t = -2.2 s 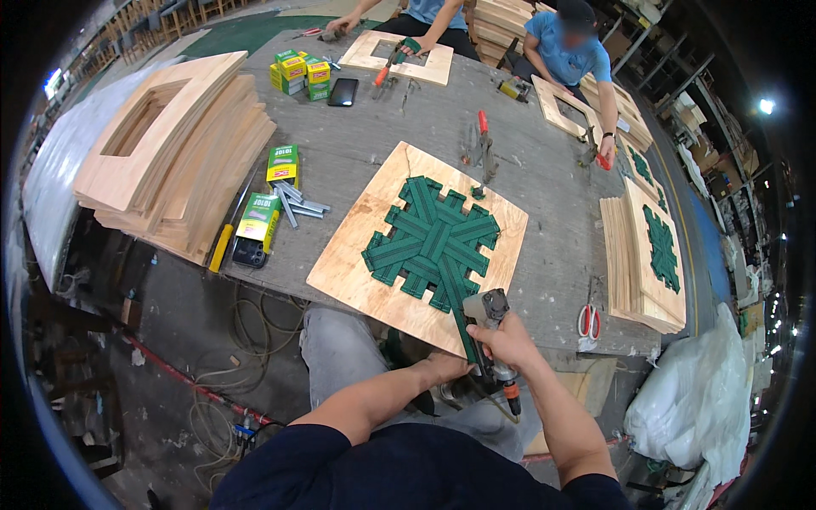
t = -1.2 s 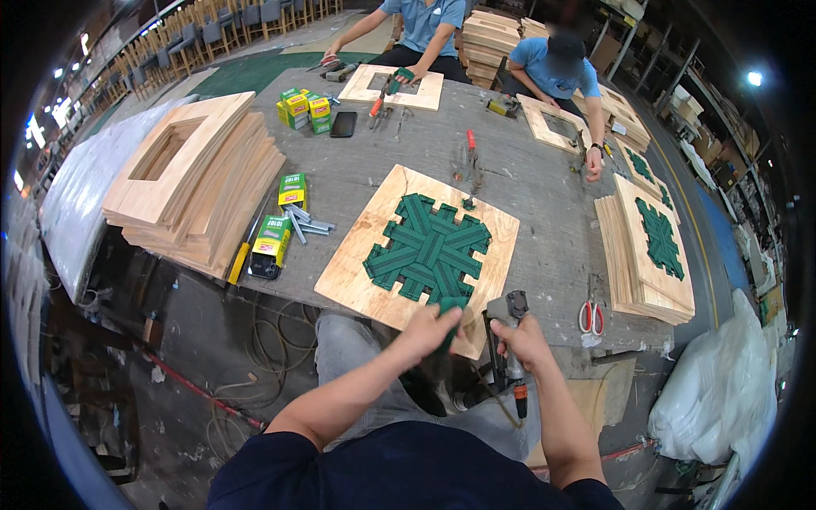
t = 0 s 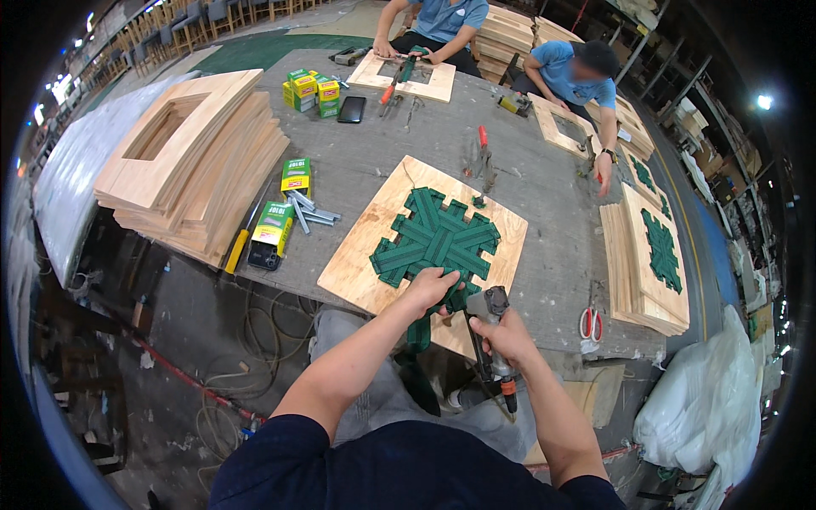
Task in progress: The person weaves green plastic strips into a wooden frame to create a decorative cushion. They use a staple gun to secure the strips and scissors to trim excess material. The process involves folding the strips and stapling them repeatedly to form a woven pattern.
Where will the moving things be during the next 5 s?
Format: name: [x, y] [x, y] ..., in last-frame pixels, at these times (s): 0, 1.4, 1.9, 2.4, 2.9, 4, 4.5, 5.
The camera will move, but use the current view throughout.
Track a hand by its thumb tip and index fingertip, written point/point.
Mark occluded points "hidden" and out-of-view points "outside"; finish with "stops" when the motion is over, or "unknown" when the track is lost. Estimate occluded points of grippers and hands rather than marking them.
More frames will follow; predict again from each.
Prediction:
pneumatic staple gun: [492, 331] [554, 298] stops
red-handled scissors: [590, 317] [591, 314] [590, 316] [559, 329] [499, 308] [594, 317] stops
green webbing strip: [423, 325] [418, 317] [414, 326] [421, 322] [421, 320] [397, 294] [405, 311] [408, 312]
red-handled toggle clamp: [483, 153] [483, 153] [483, 153] [483, 153] [483, 153] [483, 153] [483, 153] [479, 169]
left hand: [458, 272]/[459, 282] [450, 272]/[448, 283] [449, 273]/[450, 283] [460, 264]/[463, 280] [465, 279]/[463, 294] [402, 273]/[408, 262] [455, 254]/[441, 251] [451, 263]/[451, 248]
right hand: [472, 321]/[478, 321] [575, 310]/[582, 309] [581, 329]/[598, 315] [547, 332]/[553, 307] [499, 317]/[496, 298] [589, 320]/[603, 311] [536, 233]/[540, 225] [473, 125]/[474, 131]

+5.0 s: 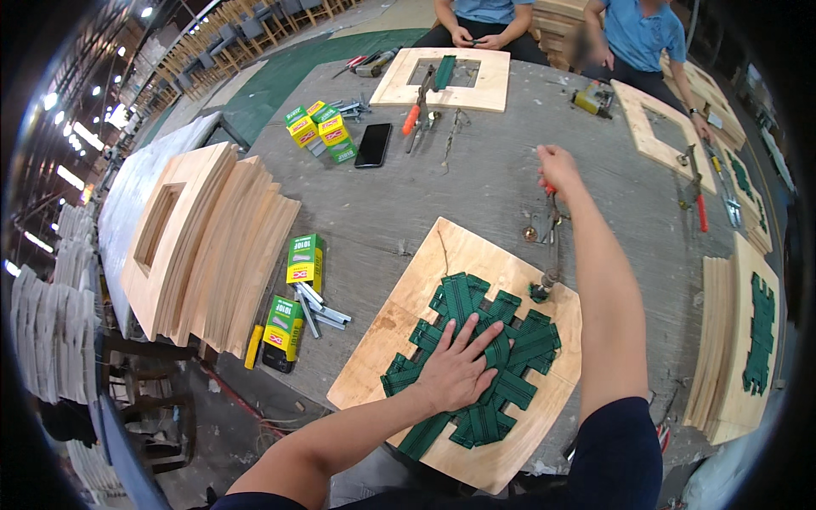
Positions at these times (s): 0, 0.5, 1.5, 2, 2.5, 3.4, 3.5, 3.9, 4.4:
wooden frame with green woven webbing: [472, 356] [472, 356] [496, 364] [582, 401] [747, 426] hidden hidden hidden hidden
green webbing strip: [425, 433] [425, 431] [409, 493] [404, 478] [403, 462] [408, 461] [405, 461] stops
red-handled toggle clamp: [549, 214] [560, 197] stops
left hand: [491, 373]/[496, 348] [492, 372]/[482, 355] [412, 496]/[432, 486] [404, 481]/[421, 469] [396, 461]/[406, 461] [402, 459]/[409, 456] [403, 461]/[412, 453] stops
right hand: [538, 147]/[541, 154] [560, 122]/[560, 137] [562, 467]/[552, 450] [611, 458]/[621, 434] unknown

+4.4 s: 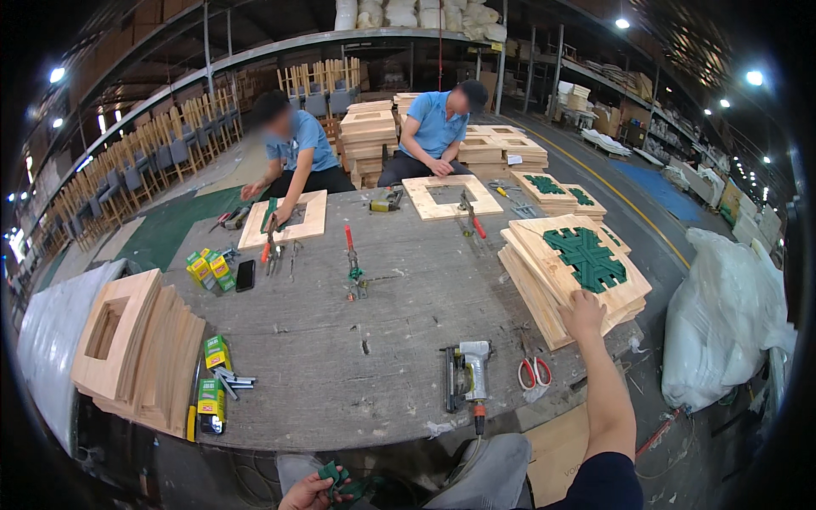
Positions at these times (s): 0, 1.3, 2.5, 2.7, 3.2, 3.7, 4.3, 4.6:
green webbing strip: [335, 478] [340, 478] [404, 438] [417, 444] [419, 443] [435, 439] [424, 443] [376, 408]
bare wooden frame with square hole: [110, 328] [110, 328] [112, 334] [113, 335] [66, 326] [107, 343] [193, 351] [238, 349]
left hand: [331, 479]/[340, 472] [337, 476]/[347, 470] [147, 338]/[121, 325] [149, 356]/[128, 334] [71, 391]/[60, 355] unknown
right hand: [559, 311]/[570, 289] [534, 268]/[554, 253] [381, 451]/[386, 454] [395, 459]/[400, 459] [398, 454]/[401, 453] [413, 448]/[413, 448] [402, 453]/[401, 452] [356, 423]/[352, 418]

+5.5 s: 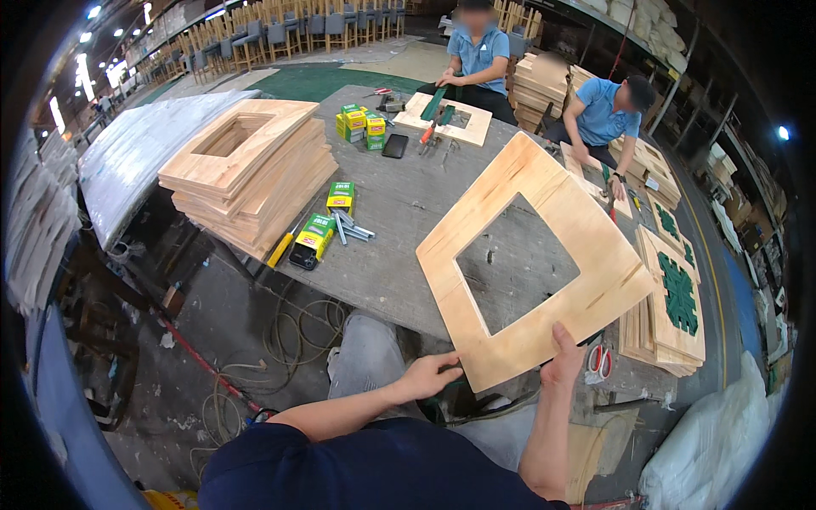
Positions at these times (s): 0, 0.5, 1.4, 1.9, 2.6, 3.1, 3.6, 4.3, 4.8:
green webbing strip: hidden hidden [533, 397] [522, 398] [425, 344] [408, 318] [415, 298] [421, 309] [421, 304]
red-handled toggle clamp: [515, 181] [515, 181] [515, 181] [515, 181] [515, 181] [515, 181] [515, 181] [510, 199] [508, 217]
bare wooden frame with square hole: [520, 264] [467, 308] [487, 294] [479, 297] [482, 298] stops
left hand: [460, 370]/[463, 352] [402, 357]/[417, 351] [447, 345]/[456, 340] [439, 350]/[446, 347] [432, 331]/[437, 330] [410, 305]/[410, 290] [420, 270]/[424, 255] [422, 282]/[429, 263] [420, 285]/[429, 264]
right hand: [558, 324]/[571, 309] [549, 320]/[535, 315] [531, 389]/[518, 389] [516, 392]/[501, 393] [448, 382]/[435, 384] [506, 379]/[487, 381] [504, 354]/[499, 359] [502, 141]/[512, 140] [493, 163]/[503, 167]

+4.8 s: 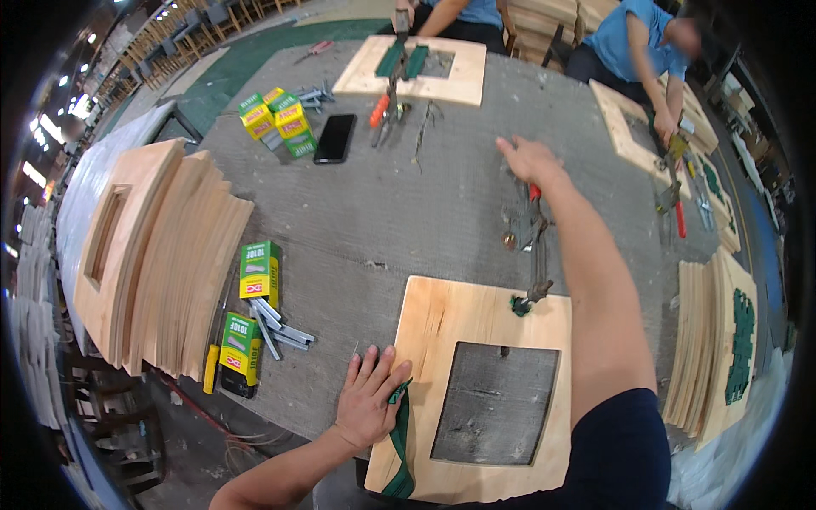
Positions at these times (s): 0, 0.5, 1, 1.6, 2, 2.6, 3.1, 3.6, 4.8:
green webbing strip: [400, 433] [401, 432] [410, 466] outside [461, 473] [474, 504] outside outside outside
left hand: [398, 394]/[408, 363] [402, 379]/[403, 349] [417, 454]/[432, 425] outside/[367, 481] [449, 468]/[473, 459] outside [448, 503]/[449, 500] [444, 503]/[446, 501] [446, 509]/[444, 505]
right hand: [504, 139]/[520, 138] [583, 425]/[569, 412] outside/[494, 503] outside outside [501, 495]/[486, 486] outside/[463, 505] outside [466, 509]/[469, 509]

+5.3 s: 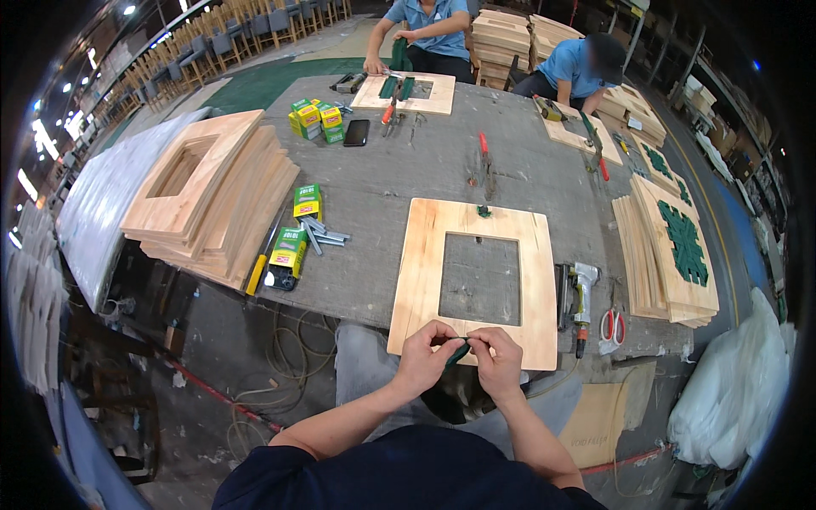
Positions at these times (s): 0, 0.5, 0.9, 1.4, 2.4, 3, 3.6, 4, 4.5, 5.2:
pneumatic staple gun: [578, 293] [578, 293] [578, 293] [578, 293] [578, 293] [579, 294] [566, 289] [488, 238] [479, 238] [476, 237]
green webbing strip: [459, 351] [460, 341] [469, 342] [470, 300] [464, 298] [463, 297] [466, 296] [467, 300] stops
left hand: [460, 341]/[455, 337] [467, 337]/[461, 336] [467, 358]/[468, 357] [448, 394]/[445, 372] [459, 250]/[460, 231] [458, 250]/[458, 233] [461, 252]/[461, 231] [461, 254]/[462, 231] [462, 256]/[464, 233] [461, 257]/[463, 241]
right hand: [474, 340]/[473, 336] [477, 335]/[477, 331] [485, 323]/[486, 318] [471, 233]/[473, 232] [466, 228]/[472, 226] [578, 301]/[586, 303] [575, 262]/[576, 272] [480, 225]/[484, 229] [471, 227]/[475, 230] [467, 227]/[472, 231]

